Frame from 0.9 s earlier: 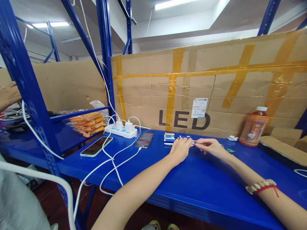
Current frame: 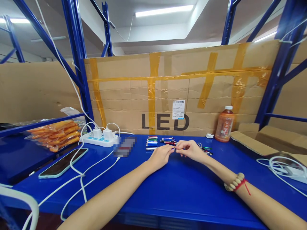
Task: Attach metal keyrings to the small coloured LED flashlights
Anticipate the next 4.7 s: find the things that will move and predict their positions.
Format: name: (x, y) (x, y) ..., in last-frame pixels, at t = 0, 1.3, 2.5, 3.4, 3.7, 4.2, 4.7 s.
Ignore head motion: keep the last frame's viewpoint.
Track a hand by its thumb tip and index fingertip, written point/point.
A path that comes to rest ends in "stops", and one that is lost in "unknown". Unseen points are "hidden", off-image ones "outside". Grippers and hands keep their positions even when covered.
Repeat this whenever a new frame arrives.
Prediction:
left hand: (173, 150)/(177, 150) (171, 145)/(174, 143) (175, 152)/(176, 154) (174, 152)/(175, 156) (173, 153)/(175, 154) (173, 150)/(174, 153) (173, 150)/(177, 148)
right hand: (175, 152)/(177, 153) (172, 146)/(175, 148) (176, 153)/(177, 153) (174, 153)/(178, 155) (173, 153)/(177, 156) (173, 150)/(175, 152) (176, 148)/(175, 149)

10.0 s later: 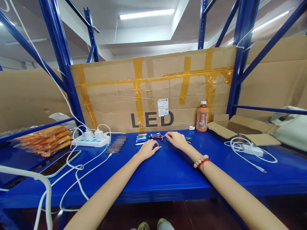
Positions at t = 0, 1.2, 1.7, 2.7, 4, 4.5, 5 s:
small blue LED flashlight: (156, 146) (151, 136) (154, 139) hidden hidden hidden hidden
left hand: (160, 147)/(158, 147) (153, 136)/(153, 135) (156, 139)/(156, 139) (155, 139)/(156, 138) (158, 141)/(159, 141) stops
right hand: (166, 135)/(165, 138) (161, 142)/(161, 142) (156, 138)/(156, 139) (181, 139)/(179, 137) (180, 139)/(178, 138) (178, 134)/(178, 131) (176, 132)/(175, 130)

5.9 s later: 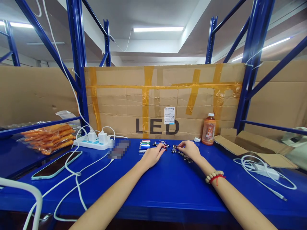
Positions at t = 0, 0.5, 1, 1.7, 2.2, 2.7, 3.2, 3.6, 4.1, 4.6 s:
small blue LED flashlight: hidden hidden hidden (162, 148) (164, 150) (165, 150) (166, 154) (166, 154) (164, 152) (164, 152)
small metal keyring: hidden hidden (176, 148) (165, 147) (166, 149) (167, 150) (168, 153) (168, 154) hidden hidden
left hand: (164, 149)/(164, 148) (164, 149)/(164, 148) (163, 148)/(165, 147) (165, 148)/(166, 148) (165, 152)/(169, 148) (165, 151)/(168, 152) (166, 155)/(168, 157) (165, 155)/(168, 157) (165, 154)/(168, 152) (164, 153)/(167, 153)
right hand: (178, 148)/(179, 148) (175, 150)/(177, 152) (177, 149)/(178, 150) (165, 147)/(165, 147) (166, 150)/(168, 151) (168, 152)/(170, 152) (168, 153)/(171, 155) (167, 155)/(171, 156) (165, 152)/(171, 154) (165, 152)/(170, 154)

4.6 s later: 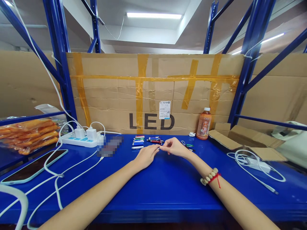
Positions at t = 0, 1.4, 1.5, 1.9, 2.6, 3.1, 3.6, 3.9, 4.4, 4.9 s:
left hand: (158, 150)/(161, 149) (159, 150)/(160, 153) (159, 150)/(160, 153) (157, 148)/(160, 148) (158, 144)/(160, 143) (158, 144)/(159, 143) (157, 144)/(159, 143) (156, 144)/(158, 144) (156, 143)/(157, 143) (158, 146)/(160, 146)
right hand: (158, 149)/(164, 151) (162, 149)/(162, 149) (161, 150)/(162, 150) (159, 149)/(163, 150) (171, 131)/(174, 134) (180, 142)/(182, 144) (177, 143)/(178, 144) (178, 144)/(179, 145) (178, 144)/(177, 145) (179, 143)/(180, 142)

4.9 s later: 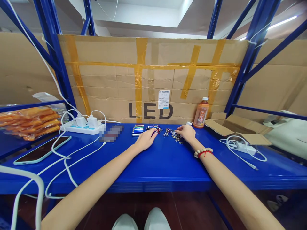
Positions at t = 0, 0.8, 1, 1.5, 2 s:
right hand: (176, 130)/(177, 130) (158, 133)/(158, 131) (158, 132)/(160, 131) (158, 130)/(160, 130) (159, 126)/(158, 126)

